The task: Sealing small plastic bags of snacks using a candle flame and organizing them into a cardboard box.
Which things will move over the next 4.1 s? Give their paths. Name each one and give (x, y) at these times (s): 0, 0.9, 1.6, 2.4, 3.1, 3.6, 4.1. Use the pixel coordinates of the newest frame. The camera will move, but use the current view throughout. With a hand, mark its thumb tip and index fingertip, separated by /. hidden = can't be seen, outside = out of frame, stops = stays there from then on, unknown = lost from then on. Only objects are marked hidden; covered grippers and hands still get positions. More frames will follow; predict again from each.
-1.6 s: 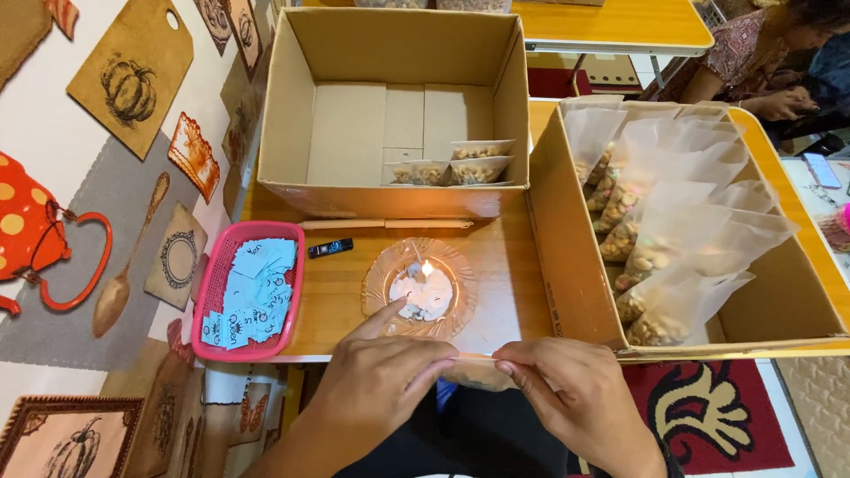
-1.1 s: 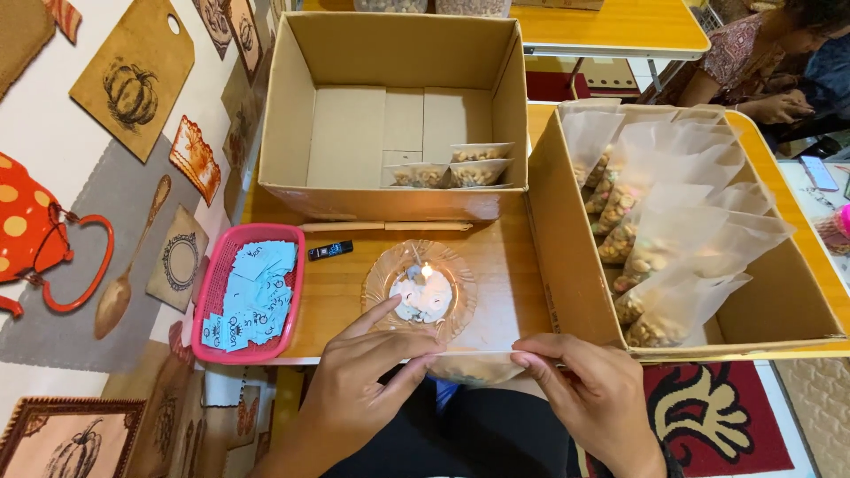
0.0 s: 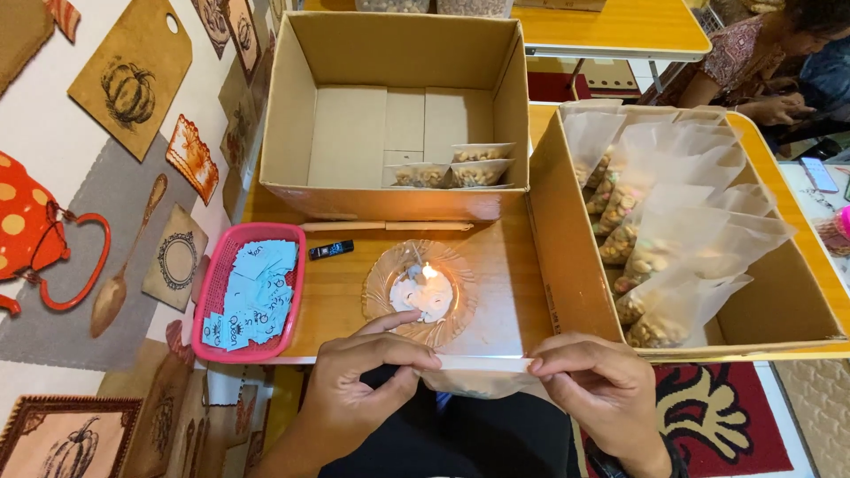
small clear snack bag with blue label: (479, 377) (469, 375) (481, 367) (470, 359) (456, 366) (467, 367) (473, 367)
left hand: (414, 361)/(434, 368) (422, 372)/(439, 357) (438, 356)/(444, 338) (443, 351)/(444, 352) (442, 353)/(455, 346) (434, 358)/(437, 347) (432, 352)/(441, 343)
right hand: (542, 366)/(533, 370) (528, 377)/(512, 363) (531, 368)/(523, 350) (508, 368)/(511, 347) (465, 357)/(465, 351) (514, 357)/(506, 348) (525, 354)/(520, 342)

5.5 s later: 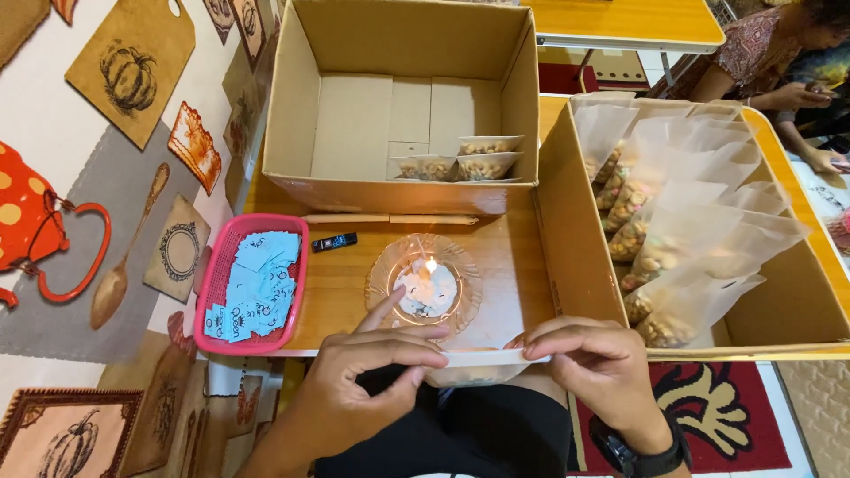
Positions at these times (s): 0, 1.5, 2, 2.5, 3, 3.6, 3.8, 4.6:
small clear snack bag with blue label: (475, 368) (479, 359) (448, 368) (452, 366) (464, 373) (472, 363) (471, 371) (469, 363)
left hand: (421, 368)/(443, 367) (446, 348)/(452, 354) (455, 371)/(454, 330) (411, 347)/(437, 343) (433, 361)/(433, 351) (426, 350)/(437, 348) (433, 360)/(436, 364) (435, 358)/(438, 327)
right hand: (545, 348)/(526, 358) (521, 360)/(508, 345) (462, 362)/(460, 356) (485, 355)/(486, 344) (520, 359)/(520, 357) (526, 355)/(528, 352) (530, 358)/(525, 360) (545, 355)/(509, 361)

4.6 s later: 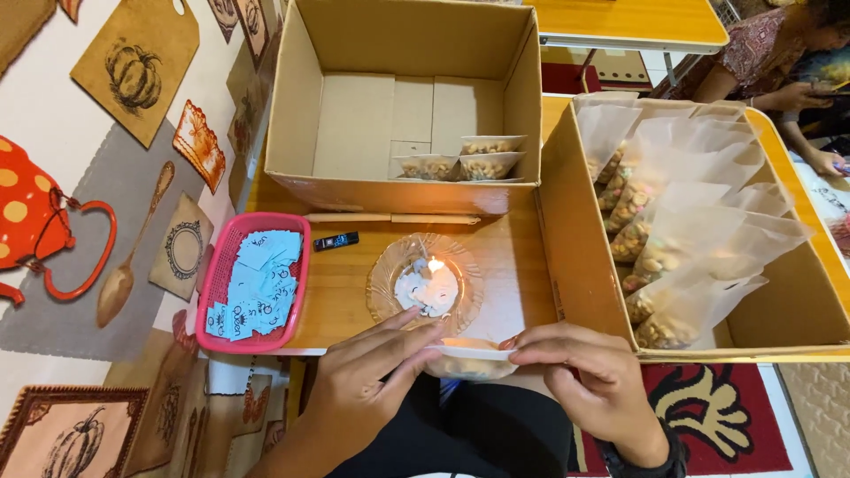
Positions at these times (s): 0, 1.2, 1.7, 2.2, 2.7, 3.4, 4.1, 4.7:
small clear snack bag with blue label: (470, 362) (461, 369) (453, 369) (456, 376) (461, 372) (449, 375) (453, 349) (461, 311)
left hand: (436, 357)/(439, 326) (449, 355)/(454, 354) (439, 353)/(455, 342) (429, 360)/(437, 350) (436, 356)/(444, 345) (425, 357)/(433, 353) (427, 325)/(434, 326) (429, 310)/(427, 330)
right hand: (546, 355)/(511, 361) (474, 371)/(470, 349) (463, 360)/(464, 349) (497, 360)/(500, 356) (509, 346)/(497, 334) (486, 349)/(492, 346) (483, 311)/(480, 316) (469, 265)/(469, 281)

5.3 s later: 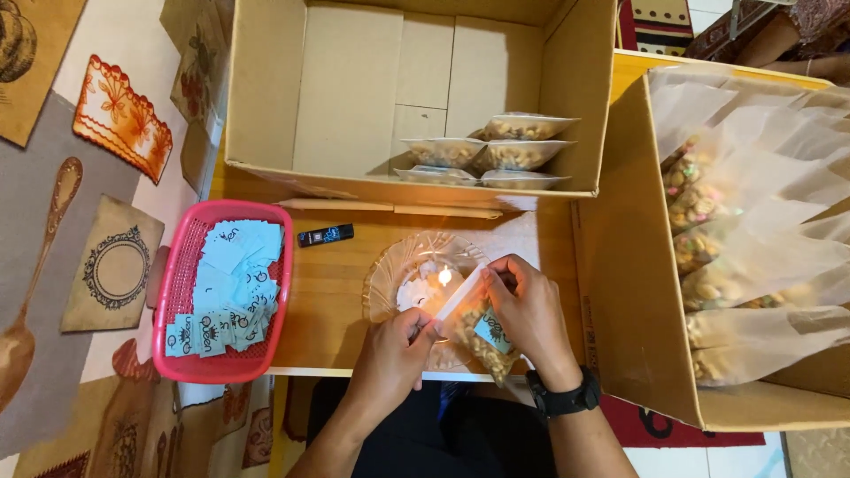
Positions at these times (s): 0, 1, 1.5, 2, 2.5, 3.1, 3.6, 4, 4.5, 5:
small clear snack bag with blue label: (478, 325) (466, 318) (461, 324) (458, 328) (456, 336) (454, 343) (466, 326) (469, 317) (463, 320) (456, 330)
left hand: (438, 323)/(440, 347) (425, 316)/(418, 341) (420, 321)/(418, 342) (419, 329)/(421, 344) (416, 340)/(421, 352) (415, 347)/(418, 364) (424, 327)/(417, 351) (426, 313)/(427, 335) (418, 325)/(413, 349) (415, 334)/(415, 355)
right hand: (485, 271)/(484, 285) (472, 266)/(475, 279) (469, 270)/(470, 278) (476, 282)/(470, 288) (472, 290)/(471, 301) (455, 292)/(472, 308) (477, 276)/(478, 287) (481, 267)/(478, 272) (470, 272)/(472, 278) (473, 287)/(467, 296)

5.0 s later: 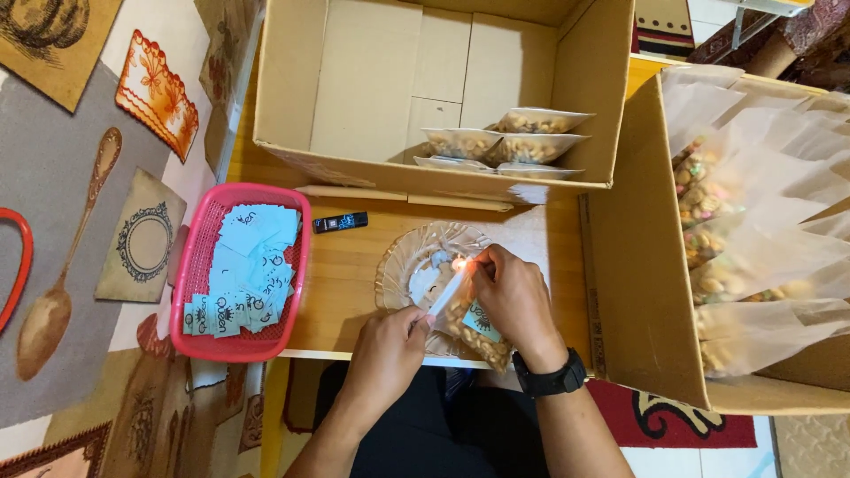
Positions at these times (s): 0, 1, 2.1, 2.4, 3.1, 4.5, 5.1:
small clear snack bag with blue label: (469, 316) (505, 394) (503, 438) (502, 434) (505, 429) (450, 368) (431, 319)
left hand: (429, 319)/(428, 340) (480, 387)/(487, 370) (483, 424)/(486, 419) (480, 421)/(485, 415) (497, 420)/(504, 410) (432, 315)/(440, 322) (416, 268)/(420, 283)
right hand: (486, 274)/(480, 283) (532, 367)/(527, 362) (584, 472)/(606, 318) (611, 382)/(598, 355) (510, 411)/(517, 410) (490, 326)/(484, 333) (480, 296)/(477, 316)

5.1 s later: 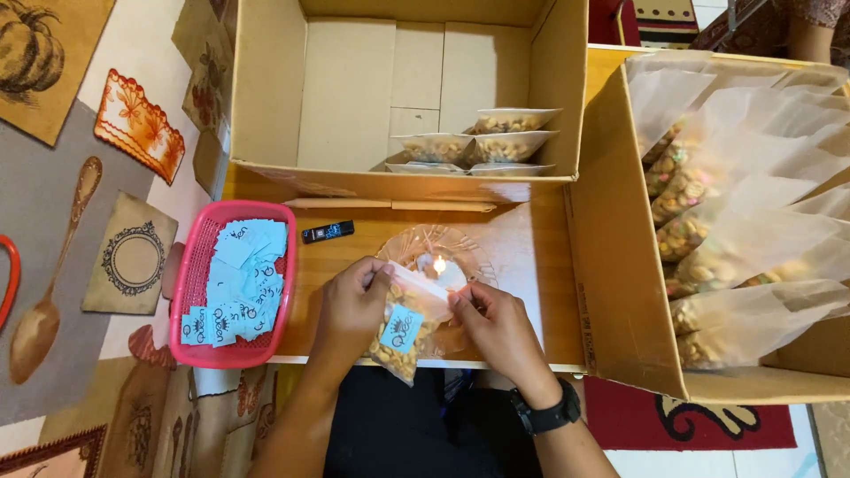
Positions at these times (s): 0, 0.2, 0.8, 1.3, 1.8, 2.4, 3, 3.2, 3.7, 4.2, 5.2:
small clear snack bag with blue label: (406, 321) (404, 312) (410, 305) (416, 304) (423, 308) (430, 315) (438, 322) (441, 326) (449, 356) (465, 418) (451, 432)
left hand: (388, 272)/(394, 287) (385, 260)/(387, 274) (394, 255)/(392, 269) (398, 251)/(396, 266) (403, 257)/(404, 271) (413, 262)/(414, 276) (424, 267)/(423, 282) (427, 272)/(426, 289) (430, 312)/(435, 324) (439, 398)/(453, 385) (435, 409)/(447, 401)
right hand: (454, 297)/(453, 317) (451, 289)/(452, 309) (459, 284)/(453, 301) (465, 290)/(456, 304) (471, 292)/(465, 309) (478, 302)/(472, 314) (491, 307)/(483, 324) (493, 312)/(487, 331) (500, 344)/(500, 364) (490, 412)/(489, 403) (446, 431)/(456, 368)

